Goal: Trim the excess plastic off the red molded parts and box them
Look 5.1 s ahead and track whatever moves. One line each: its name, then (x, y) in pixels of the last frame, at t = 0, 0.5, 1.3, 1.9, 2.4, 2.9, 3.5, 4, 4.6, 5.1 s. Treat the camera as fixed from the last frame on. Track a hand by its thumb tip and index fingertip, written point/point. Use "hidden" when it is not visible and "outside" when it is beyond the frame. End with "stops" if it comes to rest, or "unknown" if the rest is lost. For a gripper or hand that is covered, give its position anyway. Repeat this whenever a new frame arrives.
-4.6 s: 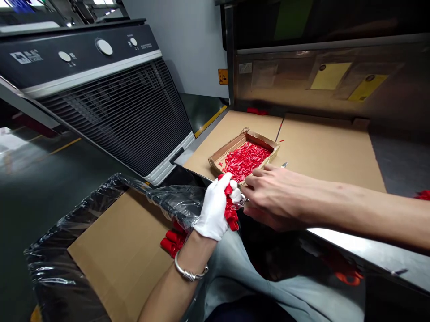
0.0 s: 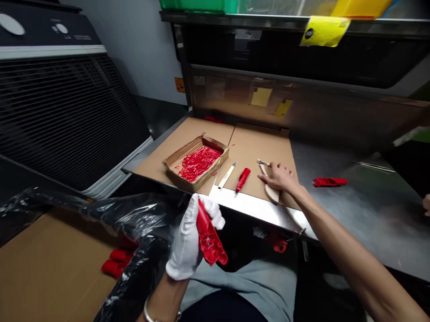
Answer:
cutting pliers with cream handles: (266, 172) (247, 229) (231, 242) (230, 237) (232, 237) (224, 223) (214, 206) (210, 153) (203, 210) (284, 157)
red molded plastic part: (209, 234) (191, 228) (202, 240) (206, 238) (209, 240) (210, 237) (191, 213) (165, 144) (171, 207) (211, 204)
red molded plastic part: (330, 182) (330, 182) (330, 182) (330, 182) (330, 182) (330, 182) (330, 182) (330, 182) (330, 182) (318, 182)
left hand: (197, 197)/(210, 213) (204, 194)/(212, 196) (218, 204)/(220, 212) (215, 201)/(217, 209) (221, 203)/(224, 211) (225, 201)/(223, 214) (199, 182)/(199, 189) (175, 127)/(176, 133) (173, 172)/(183, 173) (217, 187)/(216, 188)
right hand: (261, 172)/(271, 167) (257, 244)/(243, 217) (235, 244)/(237, 232) (232, 242)/(238, 230) (235, 239)/(237, 225) unknown

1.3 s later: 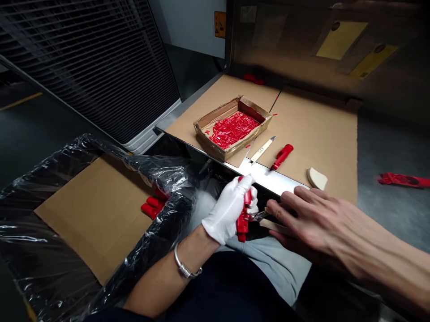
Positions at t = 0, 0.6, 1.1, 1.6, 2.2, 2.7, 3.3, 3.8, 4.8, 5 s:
cutting pliers with cream handles: (267, 219) (266, 214) (267, 214) (261, 198) (253, 177) (254, 114) (247, 178) (366, 131) (373, 162) (369, 172)
red molded plastic part: (243, 210) (244, 209) (246, 212) (246, 208) (227, 178) (204, 92) (209, 167) (253, 174) (320, 156) (311, 167)
red molded plastic part: (404, 180) (404, 180) (404, 180) (404, 180) (404, 180) (404, 180) (404, 180) (385, 177) (352, 171) (357, 176)
left hand: (256, 176)/(256, 185) (252, 172)/(252, 181) (259, 176)/(260, 185) (264, 175)/(260, 187) (236, 147)/(237, 155) (218, 68)/(218, 77) (213, 125)/(225, 129) (263, 156)/(259, 157) (332, 169)/(327, 175) (335, 189)/(334, 193)

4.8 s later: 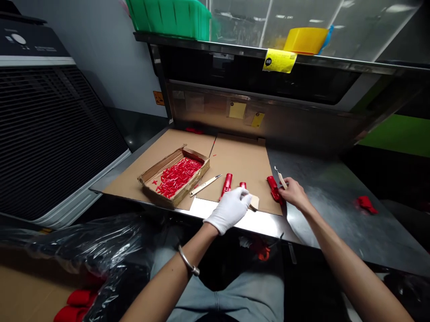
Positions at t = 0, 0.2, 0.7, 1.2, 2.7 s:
cutting pliers with cream handles: (282, 180) (281, 188) (251, 218) (245, 229) (229, 256)
red molded plastic part: (243, 188) (240, 198) stops
red molded plastic part: (274, 189) (276, 192) (227, 231) (205, 245) (205, 251)
left hand: (251, 196)/(252, 200) (256, 211)/(259, 213) (224, 199)/(230, 207) (208, 209)/(216, 205) (212, 215)/(210, 214)
right hand: (277, 188)/(281, 184) (279, 195)/(280, 190) (235, 229)/(237, 224) (241, 246)/(237, 229) (229, 266)/(231, 244)

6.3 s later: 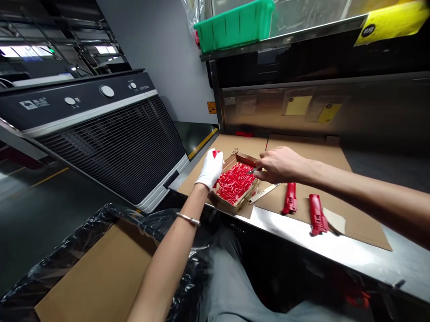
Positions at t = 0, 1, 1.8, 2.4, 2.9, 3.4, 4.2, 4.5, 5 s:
cutting pliers with cream handles: (257, 171) (404, 219) (408, 231) stops
craft knife with cream handle: (264, 192) (264, 192) (266, 193) (314, 260) (300, 270) (297, 268) (308, 262) (292, 257) (320, 253)
red molded plastic part: hidden (244, 235) (247, 256) (256, 263) (262, 268) (260, 265) (257, 262) (268, 266) (266, 266)
right hand: (256, 173)/(266, 170) (385, 223)/(407, 221) (255, 193)/(260, 190) (328, 270)/(316, 256) (314, 282)/(301, 267) (309, 280)/(298, 268) (296, 275)/(305, 290) (273, 267)/(280, 281) (301, 252)/(310, 269)

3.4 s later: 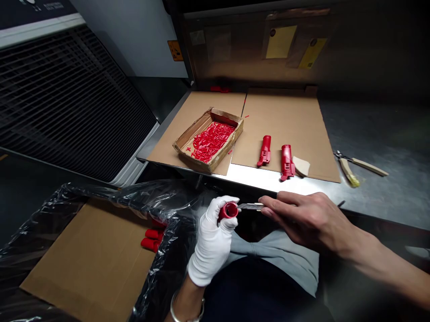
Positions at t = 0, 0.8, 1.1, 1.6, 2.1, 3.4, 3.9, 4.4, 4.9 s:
craft knife with cream handle: (259, 207) (269, 199) (258, 199) (283, 190) (271, 195) (258, 208) (261, 212) (303, 193) (314, 149)
red molded plastic part: (228, 211) (226, 210) (236, 211) (235, 212) (227, 210) (231, 214) (232, 213) (260, 209) hidden
left hand: (234, 214)/(236, 201) (238, 214)/(228, 199) (237, 214)/(233, 200) (237, 215)/(236, 202) (240, 212)/(225, 202) (233, 217)/(239, 210) (238, 215)/(234, 204) (261, 208)/(264, 202) (247, 134)/(246, 134)
right hand: (270, 214)/(262, 207) (259, 213)/(266, 223) (240, 210)/(246, 221) (265, 194)/(273, 206) (272, 199)/(270, 200) (265, 212)/(259, 206) (269, 215)/(261, 211) (268, 204)/(269, 216) (290, 163)/(299, 157)

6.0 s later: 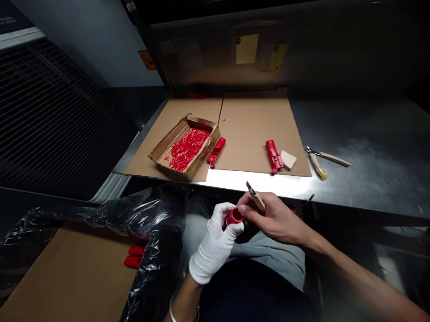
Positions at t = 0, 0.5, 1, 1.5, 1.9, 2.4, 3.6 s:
craft knife with cream handle: (256, 199) (250, 214) (250, 212) (248, 214) (247, 218) (241, 208) (240, 213)
red molded plastic part: (233, 218) (224, 219) (225, 220) (222, 218) (221, 219) (226, 220) (219, 226)
left hand: (240, 221)/(236, 209) (229, 223)/(226, 212) (225, 224)/(227, 214) (225, 221)/(225, 212) (228, 222)/(222, 213) (228, 224)/(225, 207) (215, 232)/(227, 221)
right hand: (239, 208)/(240, 215) (258, 216)/(252, 211) (256, 215)/(254, 210) (255, 217)/(252, 213) (254, 222)/(249, 220) (226, 220)/(238, 233) (248, 216)/(244, 209)

